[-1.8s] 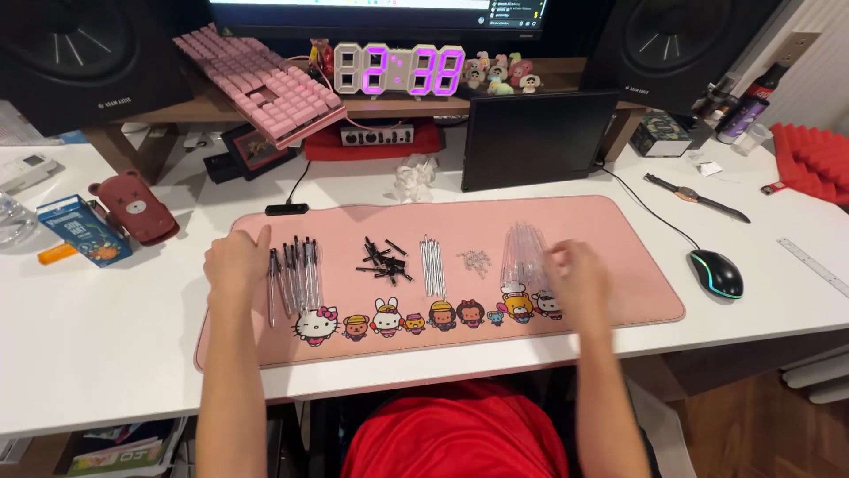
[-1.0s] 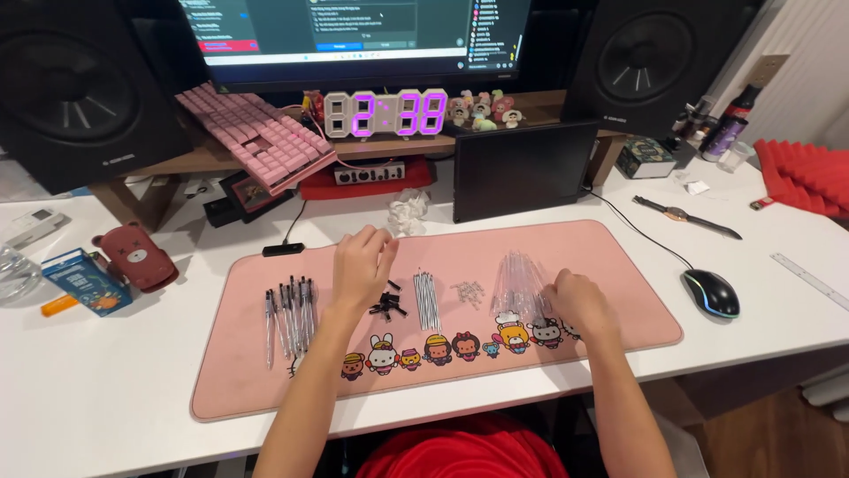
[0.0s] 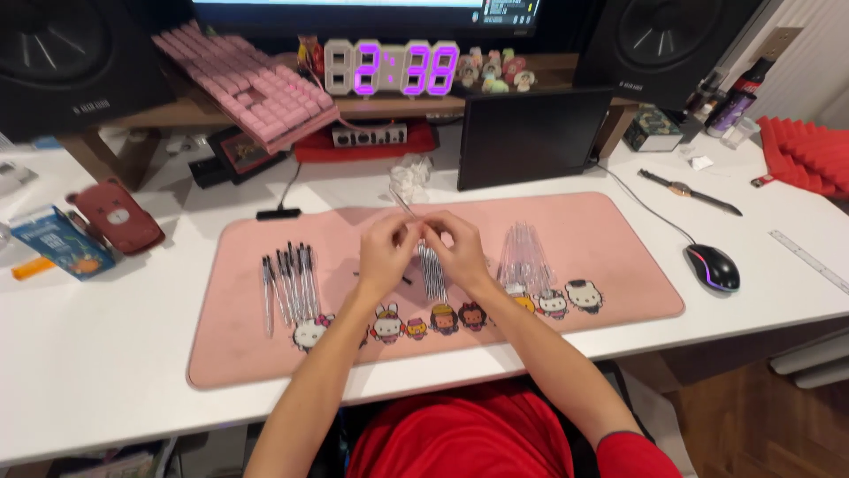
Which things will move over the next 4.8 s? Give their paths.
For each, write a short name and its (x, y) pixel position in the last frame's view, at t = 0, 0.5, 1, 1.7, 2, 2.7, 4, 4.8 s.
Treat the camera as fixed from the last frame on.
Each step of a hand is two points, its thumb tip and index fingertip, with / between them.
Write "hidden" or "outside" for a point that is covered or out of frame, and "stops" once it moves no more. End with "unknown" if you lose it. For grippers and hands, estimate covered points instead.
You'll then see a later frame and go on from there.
clear pen barrel: (406, 208) (328, 189) (349, 182) (406, 212) (413, 212) (416, 211) (423, 201) (429, 196)
crumpled white tissue: (406, 183) (406, 183) (405, 174) (415, 214) (418, 216) (423, 206) stops
left hand: (423, 223)/(419, 221) (330, 194)/(344, 203) (349, 195)/(360, 208) (408, 215)/(409, 230) (409, 217)/(406, 244) (412, 216)/(413, 230) (409, 215)/(414, 226) (410, 213)/(413, 219)
right hand: (422, 228)/(416, 224) (419, 221)/(419, 203) (402, 190)/(405, 184) (407, 220)/(408, 213) (410, 221)/(408, 211) (418, 212)/(416, 203) (420, 205)/(419, 200) (421, 206)/(418, 196)

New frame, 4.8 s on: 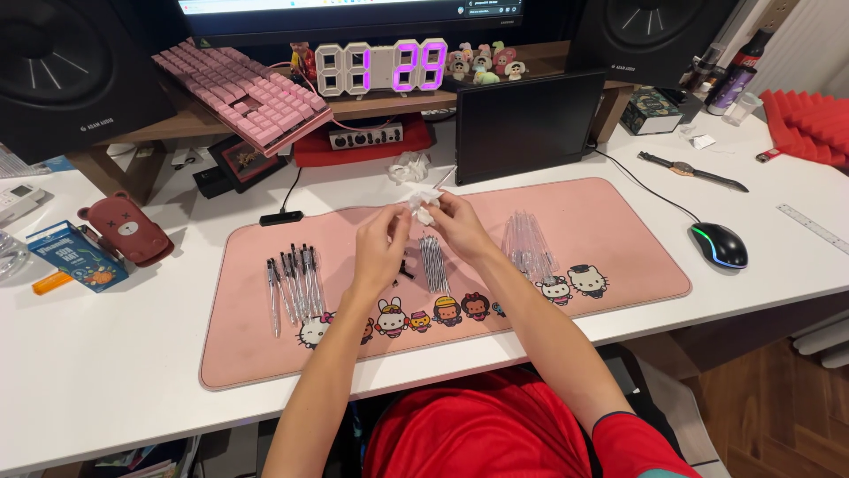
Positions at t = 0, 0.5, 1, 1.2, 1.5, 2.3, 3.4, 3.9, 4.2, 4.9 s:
clear pen barrel: (427, 194) (426, 197) (421, 208) (421, 209) (423, 209) (392, 202) (417, 213) stops
crumpled white tissue: (424, 203) (423, 205) (438, 191) (433, 199) (447, 190) (436, 198) (428, 209) (439, 199) (427, 204) (435, 202)
left hand: (408, 211)/(412, 217) (414, 218)/(410, 220) (412, 219)/(410, 227) (413, 222)/(411, 223) (415, 224)/(411, 220) (399, 205)/(397, 197) (411, 215)/(410, 219) (419, 220)/(421, 220) stops
right hand: (420, 204)/(417, 194) (416, 205)/(415, 196) (432, 190)/(431, 183) (429, 194)/(427, 188) (444, 187)/(441, 182) (434, 192)/(430, 189) (424, 203)/(422, 202) (434, 191)/(436, 194) (420, 206)/(419, 200) (431, 193)/(430, 194)

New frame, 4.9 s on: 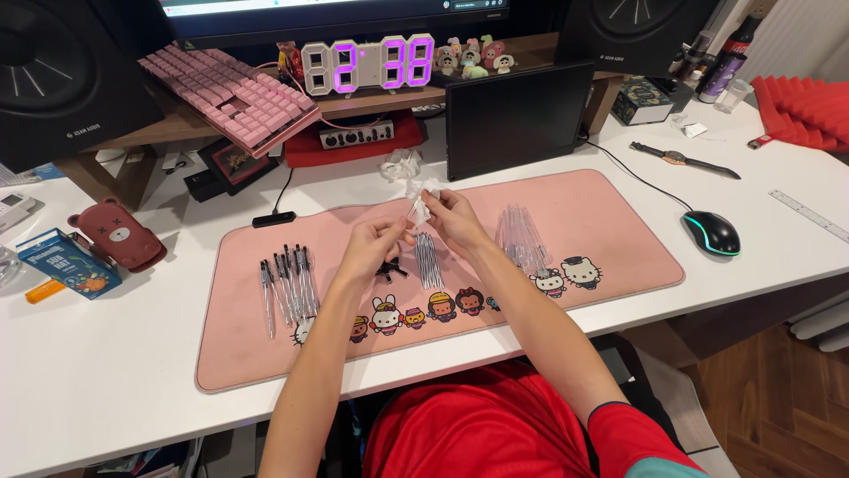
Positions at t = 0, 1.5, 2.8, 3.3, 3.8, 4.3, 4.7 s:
clear pen barrel: (411, 215) (411, 216) (406, 197) (345, 186) (336, 195) (340, 190) (381, 212)
left hand: (406, 218)/(413, 224) (407, 220)/(413, 225) (397, 213)/(402, 218) (361, 203)/(367, 203) (346, 211)/(341, 221) (350, 207)/(347, 215) (381, 210)/(391, 213)
right hand: (421, 190)/(420, 191) (424, 188)/(423, 191) (439, 192)/(450, 174) (449, 178)/(449, 172) (456, 229)/(455, 227) (451, 241)/(452, 238) (421, 192)/(420, 191)

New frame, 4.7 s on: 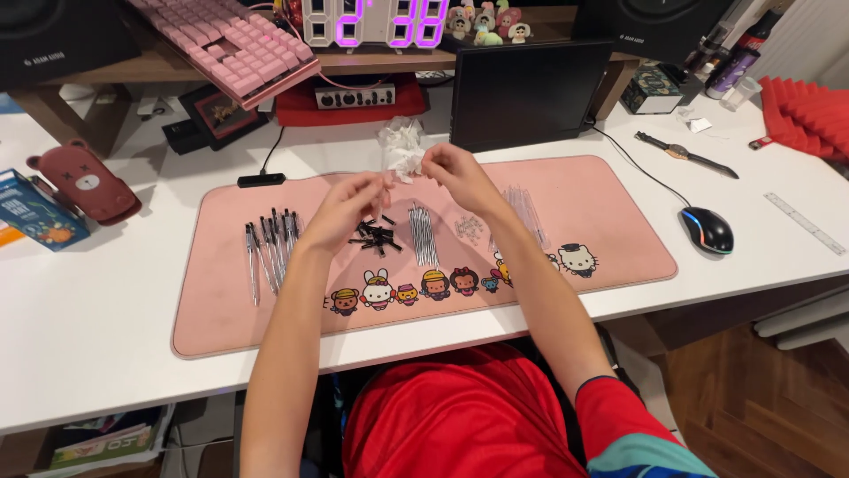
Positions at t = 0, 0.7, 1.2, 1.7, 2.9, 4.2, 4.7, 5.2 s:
clear pen barrel: (381, 183) (410, 192) (415, 191) (413, 187) (394, 212) (326, 213) stops
small metal spring: (422, 166) (444, 157) (440, 160) (434, 158) hidden hidden hidden hidden
left hand: (380, 182)/(391, 185) (399, 202)/(410, 206) (402, 201)/(413, 205) (401, 197)/(412, 202) (398, 201)/(402, 197) (325, 209)/(313, 208) (318, 202)/(311, 209) (321, 200)/(314, 208)
right hand: (423, 166)/(421, 164) (449, 152)/(448, 148) (445, 157)/(444, 152) (438, 160)/(433, 156) (409, 184)/(402, 168) (401, 215)/(405, 211) (438, 205)/(446, 209) (434, 220)/(441, 221)

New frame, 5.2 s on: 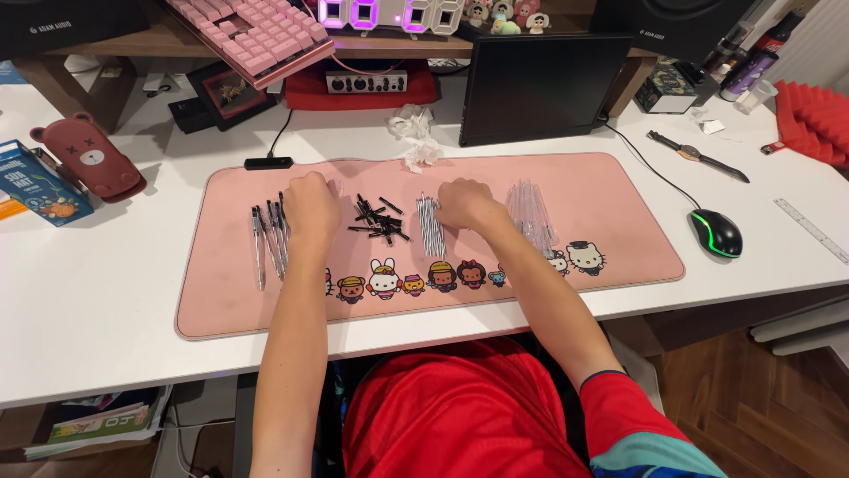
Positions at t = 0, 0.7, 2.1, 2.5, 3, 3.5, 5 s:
crumpled white tissue: (422, 155) (422, 155) (399, 155) (408, 159) (409, 156) (421, 151) (428, 152)
white pen refill: (439, 223) (456, 226) (407, 148) (418, 139) (413, 155) (415, 172) (386, 159)
left hand: (329, 187)/(321, 194) (387, 163)/(385, 178) (402, 176)/(401, 174) (412, 183)/(411, 188) (409, 186)/(409, 186) (411, 194)/(412, 192) (393, 161)/(393, 162)
right hand: (441, 212)/(449, 214) (446, 203)/(459, 207) (398, 165)/(395, 147) (408, 168)/(408, 163) (408, 167)/(406, 160) (421, 158)/(423, 153) (430, 154)/(428, 154)

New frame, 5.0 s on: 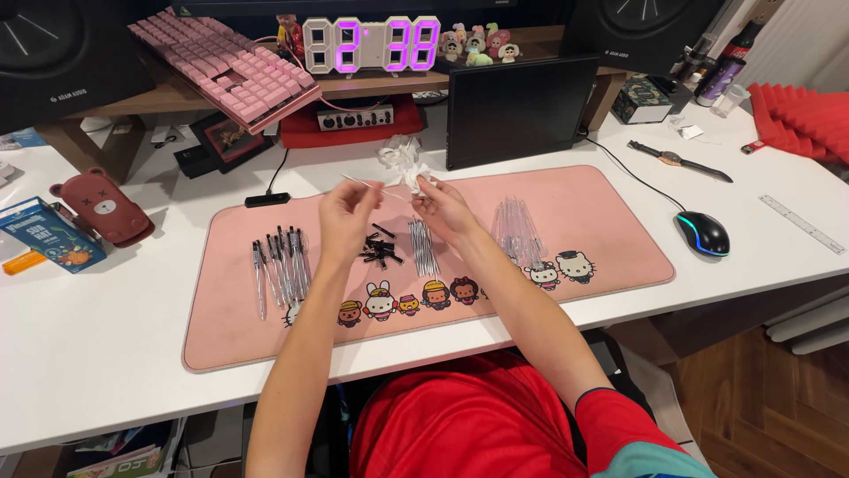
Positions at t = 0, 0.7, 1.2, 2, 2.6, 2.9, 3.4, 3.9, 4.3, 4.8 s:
crumpled white tissue: (415, 177) (399, 189) (407, 184) (399, 193) (422, 167) (436, 161) (396, 191) (402, 187) (414, 160) (409, 159)
white pen refill: (373, 186) (384, 227) (396, 209) (392, 213) (407, 194) (410, 192) (394, 202) (397, 200) (398, 188) (385, 177)
left hand: (379, 187)/(381, 188) (400, 201)/(398, 215) (397, 215)/(401, 213) (398, 212)/(399, 211) (399, 214)/(401, 214) (396, 216)/(400, 217) (395, 207)/(397, 207) (396, 210)/(396, 211) (391, 210)/(393, 209) (382, 201)/(382, 201)
right hand: (417, 178)/(416, 178) (394, 199)/(393, 195) (405, 187)/(403, 182) (396, 199)/(393, 193) (421, 171)/(421, 167) (433, 162)/(434, 160) (394, 199)/(396, 195) (400, 191)/(398, 187) (412, 161)/(413, 158) (408, 174)/(422, 139)

